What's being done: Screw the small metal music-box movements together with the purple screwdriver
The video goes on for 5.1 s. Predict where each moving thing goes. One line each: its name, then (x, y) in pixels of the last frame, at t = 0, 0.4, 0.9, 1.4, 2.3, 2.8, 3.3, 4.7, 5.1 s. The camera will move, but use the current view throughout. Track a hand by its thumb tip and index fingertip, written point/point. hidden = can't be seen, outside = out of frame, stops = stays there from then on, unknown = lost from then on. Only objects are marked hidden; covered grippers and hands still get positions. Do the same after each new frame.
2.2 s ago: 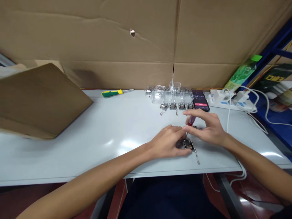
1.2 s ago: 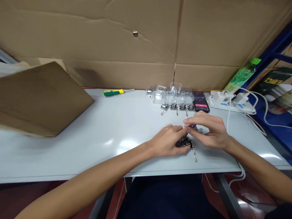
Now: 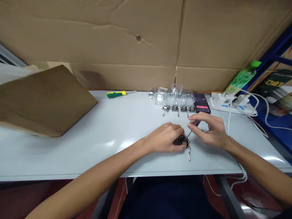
purple screwdriver: (194, 126) (195, 126) (192, 128) (193, 126) (195, 125) (192, 126) (202, 110) (199, 121) (201, 123)
metal music-box movement with crank: (183, 141) (183, 141) (184, 141) (184, 141) (183, 141) (183, 141) (153, 124) hidden hidden
metal music-box movement with crank: (166, 108) (166, 108) (166, 108) (166, 108) (166, 108) (166, 108) (166, 108) (166, 108) (163, 114)
left hand: (185, 147)/(182, 139) (185, 147)/(183, 138) (185, 146)/(183, 138) (185, 146)/(184, 138) (184, 147)/(184, 138) (183, 147)/(184, 138) (152, 128)/(152, 124) (162, 112)/(169, 108) (166, 114)/(164, 116)
right hand: (190, 128)/(188, 122) (191, 128)/(190, 121) (189, 132)/(188, 125) (190, 129)/(189, 122) (191, 129)/(190, 121) (190, 130)/(187, 122) (199, 112)/(194, 110) (194, 124)/(194, 124) (200, 128)/(197, 128)

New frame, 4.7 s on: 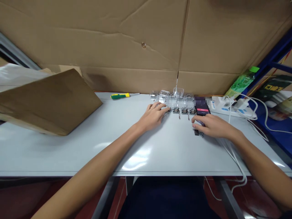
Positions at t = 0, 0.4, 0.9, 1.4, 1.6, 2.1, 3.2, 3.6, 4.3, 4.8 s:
purple screwdriver: (199, 123) (201, 125) (202, 128) stops
metal music-box movement with crank: (167, 110) (165, 115) (167, 122) stops
left hand: (163, 113)/(171, 110) (167, 116)/(166, 118) (170, 123)/(169, 124) stops
right hand: (195, 126)/(194, 126) (200, 129)/(197, 130) (200, 135)/(199, 133) (202, 135)/(199, 133) (202, 135)/(199, 134) (201, 135)/(198, 134) stops

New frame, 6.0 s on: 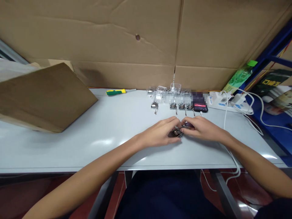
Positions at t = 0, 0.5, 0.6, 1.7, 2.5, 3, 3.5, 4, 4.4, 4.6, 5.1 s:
purple screwdriver: (188, 126) (186, 128) (187, 128) (202, 112) (197, 112) (196, 123) (198, 121) (198, 115) (193, 117) (193, 116) (195, 116)
metal music-box movement with crank: (176, 133) (176, 134) (175, 134) (176, 134) (177, 135) (180, 139) (181, 138) (179, 132) stops
left hand: (180, 140)/(180, 131) (181, 141)/(181, 135) (180, 141)/(181, 135) (178, 139)/(183, 135) (180, 141)/(182, 135) (188, 148)/(188, 138) (186, 139)/(188, 140) (184, 131)/(186, 134) (184, 131)/(186, 133) (185, 131)/(187, 133) (185, 133)/(186, 133)
right hand: (183, 130)/(183, 128) (181, 133)/(184, 132) (182, 133)/(185, 134) (196, 110)/(192, 104) (193, 114)/(192, 110) (196, 121)/(198, 113) (199, 123)/(204, 112) (198, 121)/(202, 102) (192, 124)/(194, 104) (192, 124)/(194, 105) (195, 122)/(198, 103)

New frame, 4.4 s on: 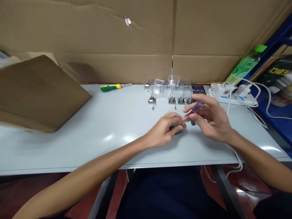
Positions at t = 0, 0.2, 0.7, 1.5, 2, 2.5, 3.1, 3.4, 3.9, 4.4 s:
purple screwdriver: (193, 112) (193, 111) (195, 111) (192, 113) (191, 113) (190, 113) (188, 114) (186, 116) (189, 117) (190, 119)
metal music-box movement with crank: (177, 128) (176, 128) (176, 128) (177, 128) (177, 129) (176, 128) (177, 129) (177, 130) (179, 135) (181, 138)
left hand: (183, 127)/(186, 130) (184, 127)/(187, 129) (184, 130)/(185, 129) (184, 127)/(187, 129) (183, 126)/(187, 127) (183, 126)/(186, 127) (183, 135)/(186, 128) (183, 138)/(185, 129) (175, 137)/(183, 136) (179, 144)/(181, 136)
right hand: (192, 119)/(194, 98) (192, 120)/(193, 99) (195, 118)/(198, 97) (190, 121)/(191, 102) (189, 121)/(187, 103) (188, 121)/(185, 104) (189, 121)/(182, 104) (189, 122)/(179, 107) (190, 122)/(184, 104) (188, 127)/(182, 107)

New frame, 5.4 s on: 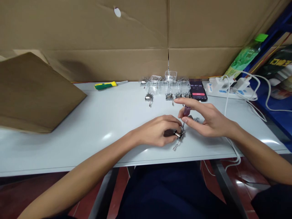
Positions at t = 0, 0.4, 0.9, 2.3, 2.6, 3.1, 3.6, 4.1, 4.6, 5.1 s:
purple screwdriver: (186, 115) (186, 114) (186, 114) (188, 116) (189, 117) (189, 120) (186, 123) (182, 134) (181, 139) (181, 139)
metal music-box movement with crank: (179, 134) (180, 133) (181, 134) (182, 135) (182, 136) (180, 139) (179, 139) (173, 143) stops
left hand: (175, 137)/(182, 137) (176, 137)/(184, 132) (177, 139)/(183, 132) (180, 139)/(185, 135) (181, 139)/(186, 136) (178, 141)/(185, 141) (176, 142)/(179, 136) (169, 143)/(180, 142) (168, 145)/(177, 146) (171, 149)/(178, 152)
right hand: (187, 122)/(176, 102) (187, 121)/(176, 99) (187, 121)/(175, 100) (188, 121)/(179, 107) (186, 120)/(181, 108) (189, 124)/(180, 110) (184, 129)/(177, 115) (183, 140)/(176, 126) (186, 144)/(173, 137) (184, 144)/(172, 138)

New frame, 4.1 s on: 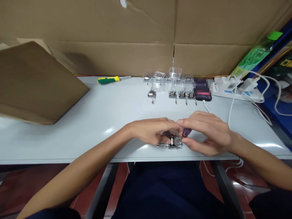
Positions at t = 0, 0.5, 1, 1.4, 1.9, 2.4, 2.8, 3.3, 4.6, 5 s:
purple screwdriver: (186, 133) (185, 138) (184, 138) (184, 137) (186, 126) (187, 127) (186, 124) (187, 135) stops
metal music-box movement with crank: (174, 142) (174, 143) (175, 143) (176, 143) (179, 142) (181, 139) (181, 140) (175, 144) (177, 145) (179, 144)
left hand: (171, 141)/(182, 140) (169, 143)/(179, 145) (172, 147)/(180, 151) (174, 149)/(181, 148) (178, 152)/(179, 140) (178, 143)/(179, 139) (177, 144)/(179, 140) (170, 144)/(183, 147) (171, 150)/(177, 145) (176, 151)/(177, 143)
right hand: (186, 139)/(181, 124) (189, 143)/(178, 135) (187, 143)/(176, 136) (186, 142)/(177, 135) (186, 134)/(179, 120) (187, 133)/(179, 122) (188, 130)/(181, 116) (187, 140)/(180, 132) (188, 139)/(181, 133) (186, 141)/(181, 134)

